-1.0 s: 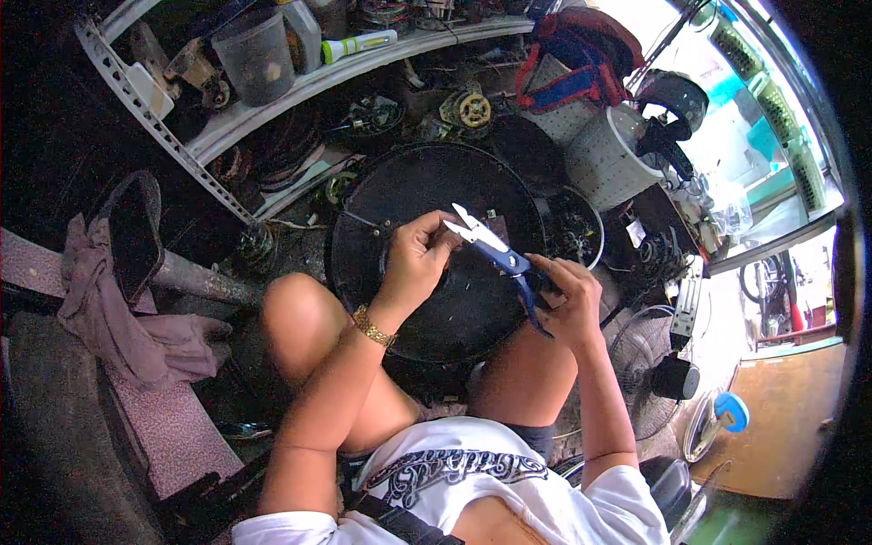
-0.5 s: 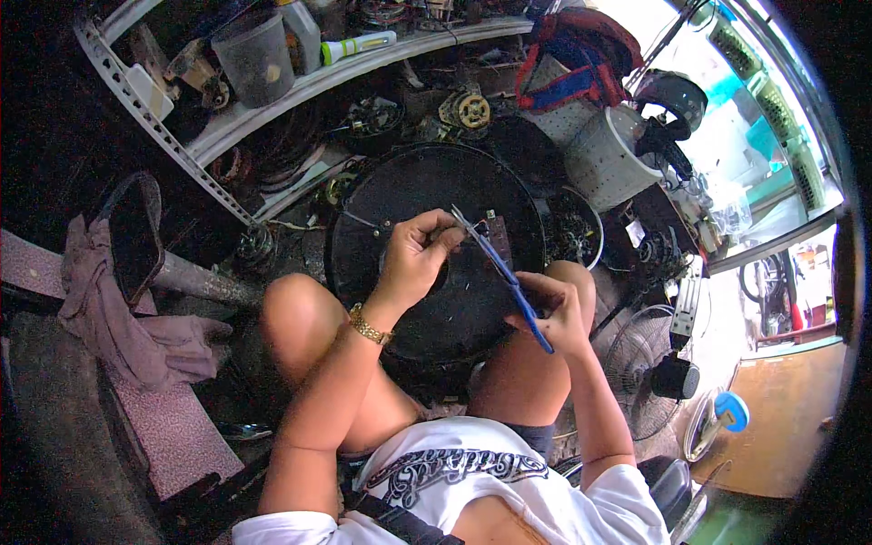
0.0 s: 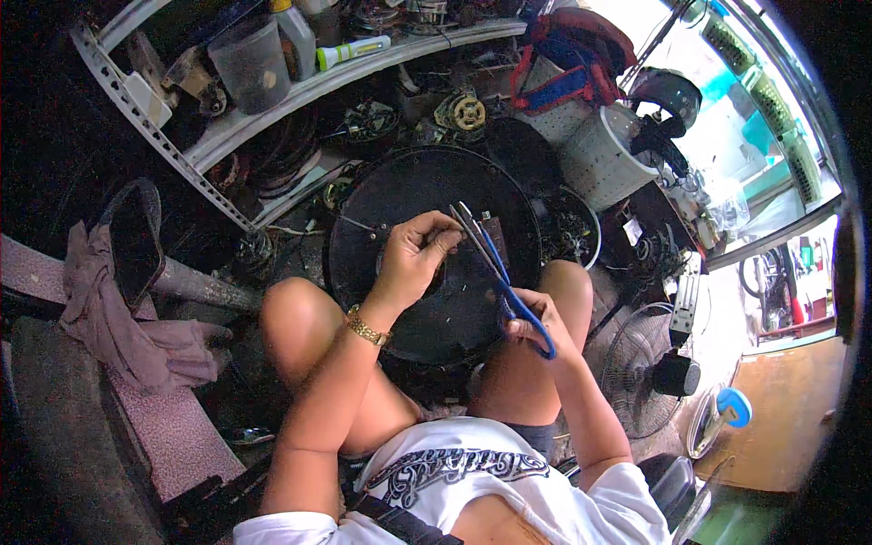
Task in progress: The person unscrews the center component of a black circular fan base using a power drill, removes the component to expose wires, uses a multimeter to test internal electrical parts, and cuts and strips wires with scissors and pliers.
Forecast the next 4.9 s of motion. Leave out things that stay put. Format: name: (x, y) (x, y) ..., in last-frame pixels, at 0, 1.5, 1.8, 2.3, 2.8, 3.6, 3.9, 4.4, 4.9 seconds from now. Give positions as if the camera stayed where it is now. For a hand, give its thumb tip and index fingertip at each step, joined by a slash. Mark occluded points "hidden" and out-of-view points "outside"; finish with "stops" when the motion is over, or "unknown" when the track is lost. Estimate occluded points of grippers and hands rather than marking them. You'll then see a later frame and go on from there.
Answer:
blue-handled scissors: (504, 283) (498, 193) (482, 187) (561, 156) (516, 206) (510, 174) (607, 182) (570, 247) hidden
left hand: (460, 232)/(460, 236) (463, 245)/(469, 215) (471, 242)/(472, 223) (452, 230)/(451, 215) (460, 226)/(459, 229) (465, 235)/(464, 237) (455, 233)/(460, 227) (443, 240)/(446, 206) (454, 245)/(449, 208)
right hand: (505, 329)/(492, 297) (490, 239)/(505, 204) (487, 244)/(497, 201) (545, 210)/(562, 170) (514, 259)/(529, 220) (483, 228)/(501, 190) (580, 209)/(601, 184) (563, 279)/(576, 274) (560, 226)/(563, 209)

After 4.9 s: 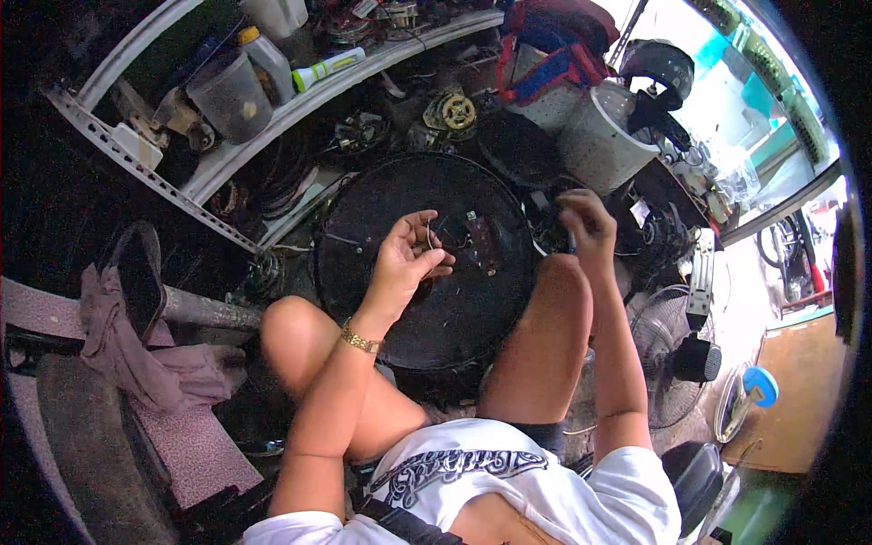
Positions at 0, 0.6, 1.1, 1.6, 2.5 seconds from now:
bundle of thin wires: (437, 237) (447, 242) (453, 242) (455, 245) (443, 251)
left hand: (443, 252)/(435, 215) (451, 250)/(451, 226) (451, 246)/(443, 226) (454, 250)/(441, 225) (426, 232)/(420, 206)
right hand: (556, 220)/(557, 203) (464, 248)/(461, 239) (472, 252)/(478, 251) (477, 253)/(477, 240) (442, 253)/(431, 256)

